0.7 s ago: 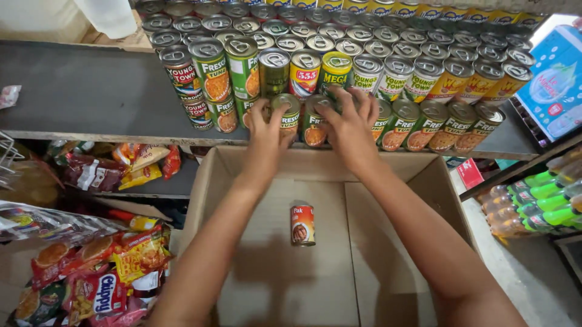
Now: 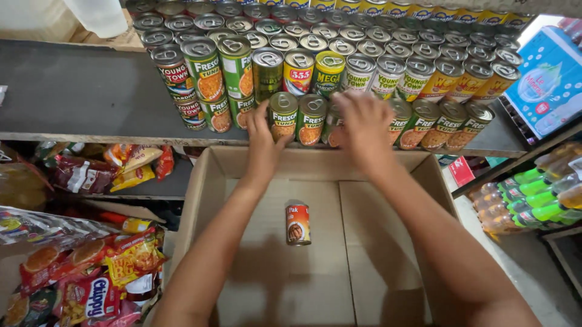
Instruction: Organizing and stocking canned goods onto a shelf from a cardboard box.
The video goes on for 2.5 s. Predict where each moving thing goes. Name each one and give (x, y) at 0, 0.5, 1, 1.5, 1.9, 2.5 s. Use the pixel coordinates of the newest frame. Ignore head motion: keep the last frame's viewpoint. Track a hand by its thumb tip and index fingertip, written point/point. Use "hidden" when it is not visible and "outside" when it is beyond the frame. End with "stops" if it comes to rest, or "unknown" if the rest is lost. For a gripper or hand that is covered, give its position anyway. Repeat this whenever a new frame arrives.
left hand: (292, 137)/(267, 101) (292, 139)/(268, 102) (298, 129)/(273, 99) (330, 141)/(324, 108) (344, 127)/(355, 106) (305, 140)/(307, 99)
right hand: (338, 132)/(337, 96) (311, 146)/(308, 111) (348, 137)/(364, 98) (356, 134)/(370, 107) (366, 136)/(373, 106) (396, 140)/(405, 104)

